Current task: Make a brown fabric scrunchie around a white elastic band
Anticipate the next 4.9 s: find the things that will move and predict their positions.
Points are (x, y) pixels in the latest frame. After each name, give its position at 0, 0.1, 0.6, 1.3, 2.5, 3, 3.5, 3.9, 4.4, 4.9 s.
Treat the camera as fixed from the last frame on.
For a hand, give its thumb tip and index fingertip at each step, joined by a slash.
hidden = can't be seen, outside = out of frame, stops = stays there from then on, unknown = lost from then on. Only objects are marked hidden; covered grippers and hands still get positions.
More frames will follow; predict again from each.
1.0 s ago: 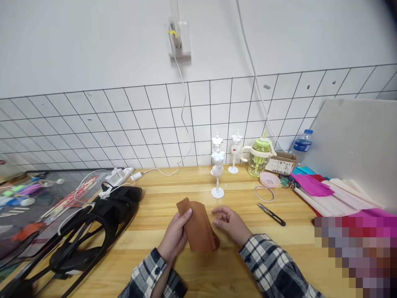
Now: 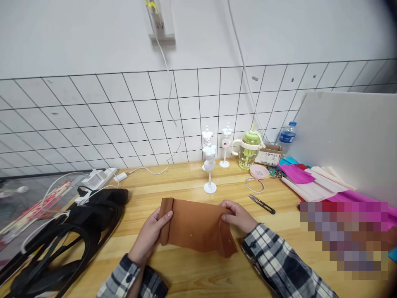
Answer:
brown fabric strip: (197, 225) (196, 222) (193, 234) (195, 232) (193, 239) (178, 230) (196, 250) (197, 252) (195, 250) (192, 254)
black thread snips: (262, 204) (262, 204) (262, 204) hidden (222, 197) (212, 220) (214, 221) (212, 219) (212, 220) (229, 225)
left hand: (173, 212)/(174, 203) (168, 214)/(171, 206) (154, 219)/(146, 203) (179, 225)/(176, 206) (186, 232)/(178, 237) (173, 213)/(179, 207) (186, 217)/(193, 208) (183, 219)/(195, 215) (183, 220)/(197, 220) (188, 237)/(194, 219)
right hand: (221, 219)/(224, 214) (228, 214)/(231, 211) (234, 209)/(229, 205) (246, 202)/(244, 198) (218, 198)/(217, 198) (206, 220)/(204, 231) (203, 224)/(206, 223) (201, 229)/(200, 220) (200, 228)/(201, 217) (222, 211)/(229, 232)

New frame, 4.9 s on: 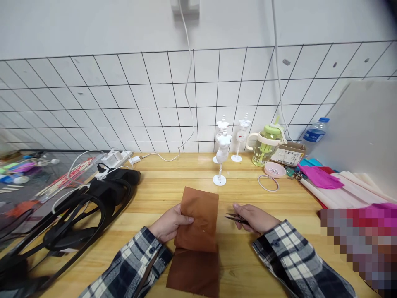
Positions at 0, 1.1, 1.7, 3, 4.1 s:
black thread snips: (238, 219) (224, 217) (225, 218) stops
left hand: (195, 223)/(202, 208) (198, 220)/(204, 209) (198, 226)/(205, 211) (200, 224)/(206, 212) (204, 217)/(209, 208)
right hand: (231, 204)/(237, 226) (222, 204)/(222, 225) (223, 203)/(223, 225) (221, 207)/(226, 227) (221, 207)/(226, 229)

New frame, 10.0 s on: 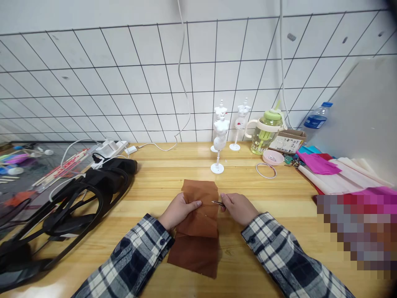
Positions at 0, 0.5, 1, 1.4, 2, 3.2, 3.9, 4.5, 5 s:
right hand: (221, 194)/(224, 212) (218, 196)/(221, 213) (218, 195)/(221, 210) (218, 195)/(220, 209) (218, 196)/(221, 203) (218, 197)/(221, 193) (217, 198)/(219, 195) stops

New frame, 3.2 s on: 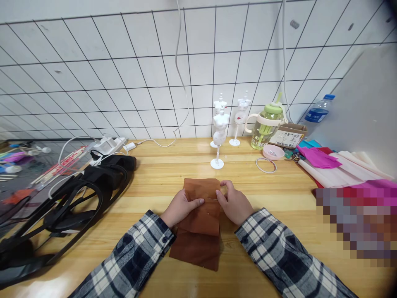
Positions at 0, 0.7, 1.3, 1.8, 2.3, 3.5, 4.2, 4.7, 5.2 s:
right hand: (218, 192)/(220, 188) (217, 193)/(219, 190) (218, 192)/(219, 191) (218, 193)/(218, 192) (217, 193)/(218, 193) (218, 192)/(217, 195) stops

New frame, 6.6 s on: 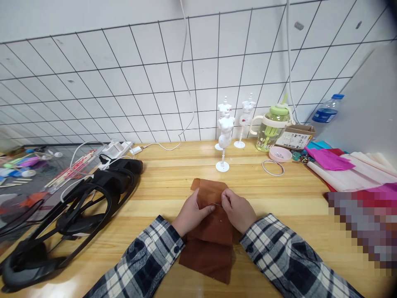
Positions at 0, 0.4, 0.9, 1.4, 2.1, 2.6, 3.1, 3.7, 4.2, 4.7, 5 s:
left hand: (218, 207)/(214, 191) (214, 204)/(213, 192) (215, 206)/(212, 188) (216, 206)/(212, 187) (217, 208)/(213, 188) (217, 208)/(211, 186) (217, 209)/(213, 187) (218, 211)/(215, 188) (211, 204)/(206, 188) (213, 207)/(207, 189) (213, 207)/(208, 190)

